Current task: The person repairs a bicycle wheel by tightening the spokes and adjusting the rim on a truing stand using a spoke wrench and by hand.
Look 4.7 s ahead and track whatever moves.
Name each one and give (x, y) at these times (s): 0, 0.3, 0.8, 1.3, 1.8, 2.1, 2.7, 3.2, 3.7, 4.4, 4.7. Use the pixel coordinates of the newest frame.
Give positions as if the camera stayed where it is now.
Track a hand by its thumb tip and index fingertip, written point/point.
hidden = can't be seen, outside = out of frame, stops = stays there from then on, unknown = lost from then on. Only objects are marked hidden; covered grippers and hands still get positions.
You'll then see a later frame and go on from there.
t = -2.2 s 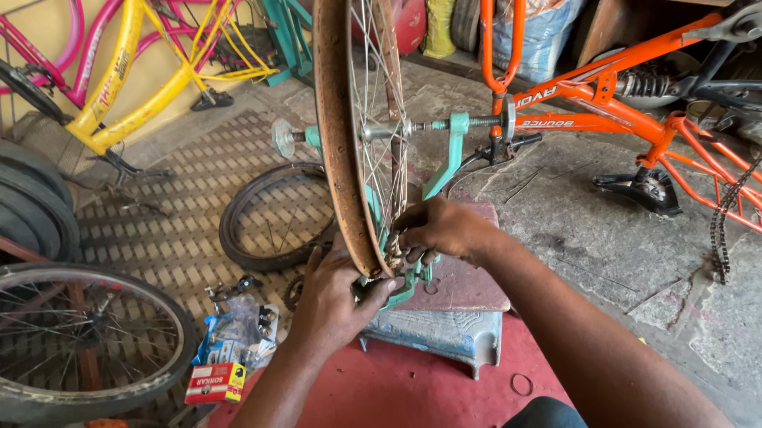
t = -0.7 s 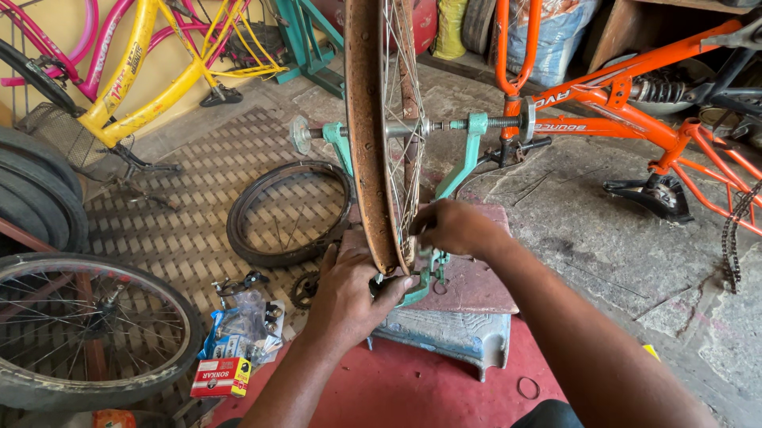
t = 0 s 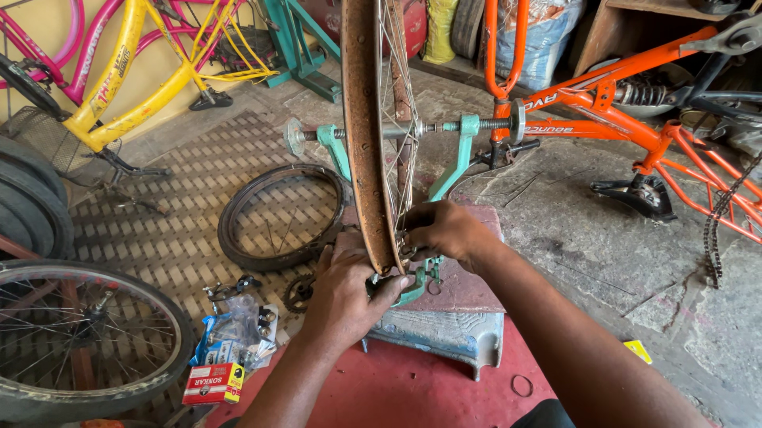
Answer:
small metal spoke wrench: (404, 241) (405, 240) (407, 242) (408, 245) (407, 245) (412, 241) (420, 233) (409, 241) (406, 246) hidden hidden
left hand: (406, 282)/(398, 269) (407, 282)/(396, 270) (405, 282)/(397, 269) (408, 282)/(396, 270) (406, 280)/(394, 272) (407, 278)/(395, 268) (389, 263)/(387, 254) (393, 267)/(394, 264) (391, 266)/(389, 264) (393, 260)/(388, 253) (371, 178)/(363, 179)
right hand: (408, 241)/(399, 228) (412, 242)/(405, 230) (413, 245)/(406, 225) (419, 250)/(408, 231) (410, 249)/(396, 235) (404, 248)/(402, 230) (430, 227)/(429, 221) (411, 251)/(401, 236) (407, 235)/(398, 232) (484, 163)/(473, 155) (466, 130)/(459, 105)

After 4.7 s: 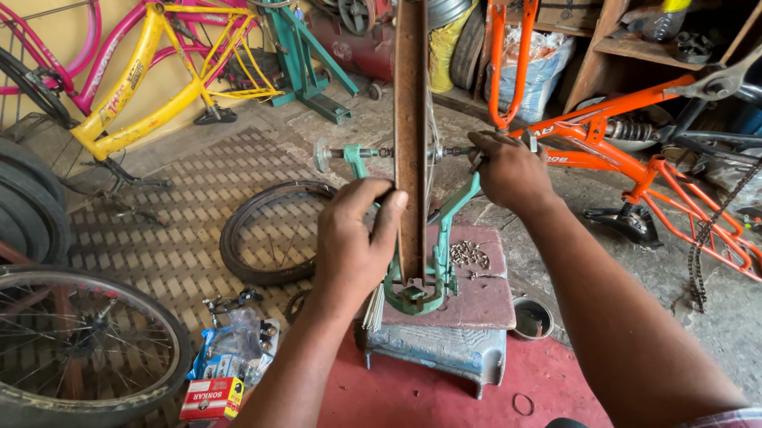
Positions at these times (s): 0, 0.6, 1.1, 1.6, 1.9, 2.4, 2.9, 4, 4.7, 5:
left hand: (400, 193)/(391, 194) (379, 280)/(375, 268) (382, 277)/(382, 264) (408, 175)/(410, 162) (406, 199)/(413, 188) (404, 284)/(399, 276) (419, 279)/(415, 272) (403, 278)/(402, 276) (405, 277)/(398, 286) (403, 276)/(401, 285)
right hand: (477, 153)/(470, 130) (472, 155)/(470, 135) (472, 152)/(472, 132) (470, 151)/(474, 132) (473, 153)/(475, 131) (467, 206)/(453, 196) (427, 255)/(418, 247) (427, 244)/(412, 240) (422, 256)/(411, 243) (420, 252)/(410, 246)

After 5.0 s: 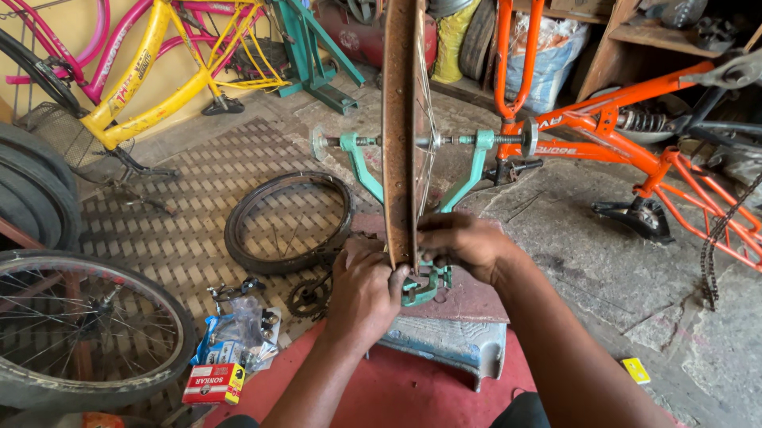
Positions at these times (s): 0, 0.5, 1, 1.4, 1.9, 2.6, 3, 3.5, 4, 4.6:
left hand: (402, 267)/(400, 275) (413, 266)/(409, 269) (416, 267)/(412, 267) (418, 266)/(418, 250) (413, 268)/(414, 262) (411, 268)/(411, 268) (408, 267)/(405, 272) (416, 269)/(407, 260) (411, 270)/(407, 267) (410, 270)/(401, 274)
right hand: (420, 243)/(410, 237) (428, 240)/(424, 229) (425, 242)/(416, 241) (415, 240)/(420, 241) (419, 246)/(415, 248) (417, 250)/(419, 238) (427, 227)/(423, 217) (426, 251)/(418, 236) (418, 250)/(429, 237) (418, 254)/(412, 244)

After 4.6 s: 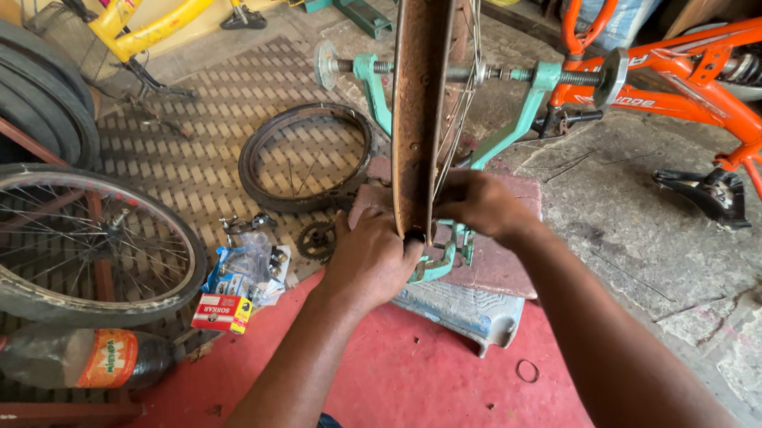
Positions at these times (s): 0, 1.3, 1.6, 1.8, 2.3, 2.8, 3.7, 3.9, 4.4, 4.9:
small metal spoke wrench: hidden (445, 199) (442, 204) (443, 206) (444, 200) (444, 194) hidden hidden hidden (444, 218)
left hand: (420, 235)/(410, 237) (424, 231)/(418, 224) (424, 232)/(422, 232) (424, 232)/(422, 230) (420, 236)/(416, 233) (418, 230)/(415, 224) (412, 236)/(411, 222) (413, 235)/(409, 219) (414, 233)/(408, 222) (416, 231)/(420, 209)
right hand: (433, 216)/(428, 204) (444, 215)/(441, 189) (446, 215)/(443, 198) (445, 216)/(436, 201) (443, 215)/(433, 204) (457, 191)/(448, 177) (428, 203)/(448, 205) (433, 205)/(445, 209) (434, 213)/(428, 204) (451, 199)/(444, 201)

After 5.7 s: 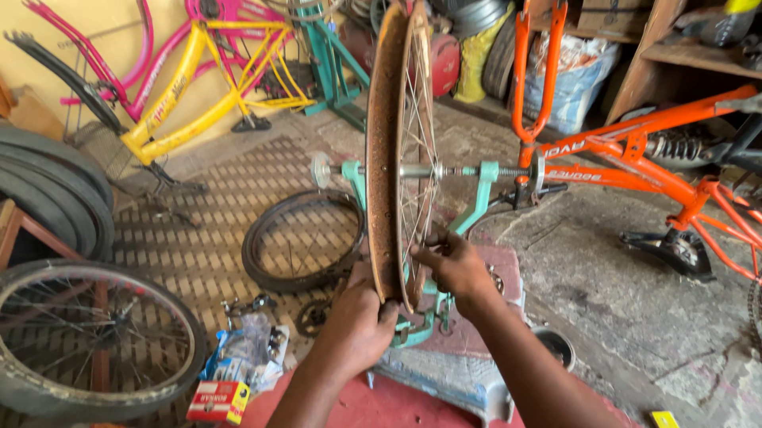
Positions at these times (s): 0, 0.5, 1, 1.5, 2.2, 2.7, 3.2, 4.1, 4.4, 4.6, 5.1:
bundle of spare spokes: hidden hidden (368, 323) (368, 323) (368, 323) (368, 323) (368, 323) (375, 309) (355, 317) (356, 310) (369, 341)
left hand: (397, 303)/(401, 292) (388, 286)/(371, 230) (375, 140)/(361, 103) (377, 140)/(361, 103) (362, 122)/(354, 102) (385, 212)/(385, 190) (336, 221)/(336, 218) (385, 312)/(381, 303) (374, 328)/(375, 321) (368, 330)/(364, 331) (361, 357)/(365, 345)
right hand: (413, 249)/(422, 247) (440, 229)/(437, 237) (509, 230)/(510, 222) (516, 198)/(516, 197) (461, 165)/(457, 154) (509, 131)/(517, 130) (526, 124)/(534, 123) (591, 120)/(588, 129) (569, 274)/(557, 290) (435, 334)/(437, 330) (464, 324)/(462, 320)

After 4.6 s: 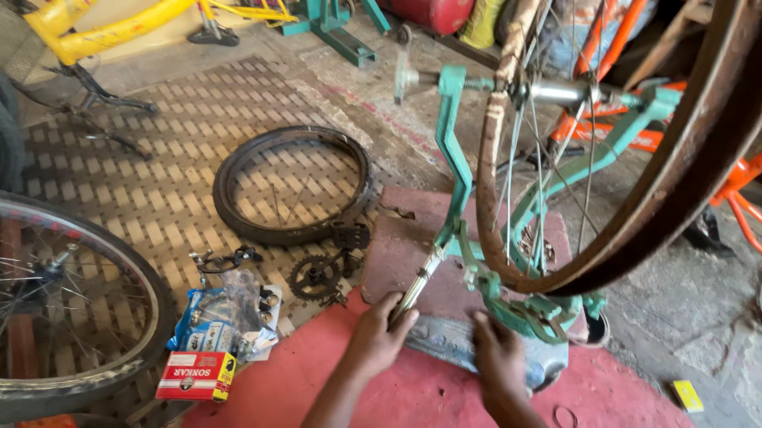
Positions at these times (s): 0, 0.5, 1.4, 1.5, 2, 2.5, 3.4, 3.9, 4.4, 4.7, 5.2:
rusty spoked bicycle wheel: (601, 101) (601, 101) (601, 101) (601, 101) (645, 67) (691, 41) outside (743, 31) outside outside (627, 71)
bundle of spare spokes: (416, 288) (422, 326) (434, 290) (455, 297) (455, 297) hidden hidden hidden hidden hidden hidden
single steel spoke: hidden hidden hidden outside outside (705, 72) (707, 81) (714, 77) outside outside (409, 152)
left hand: (414, 311)/(406, 312) (405, 345)/(405, 328) (425, 241)/(428, 232) (458, 210)/(460, 192) outside outside (744, 71)/outside outside outside outside (428, 151)/(419, 145)
right hand: (486, 316)/(484, 311) (516, 304)/(512, 299) outside outside outside (761, 60)/outside outside outside outside unknown

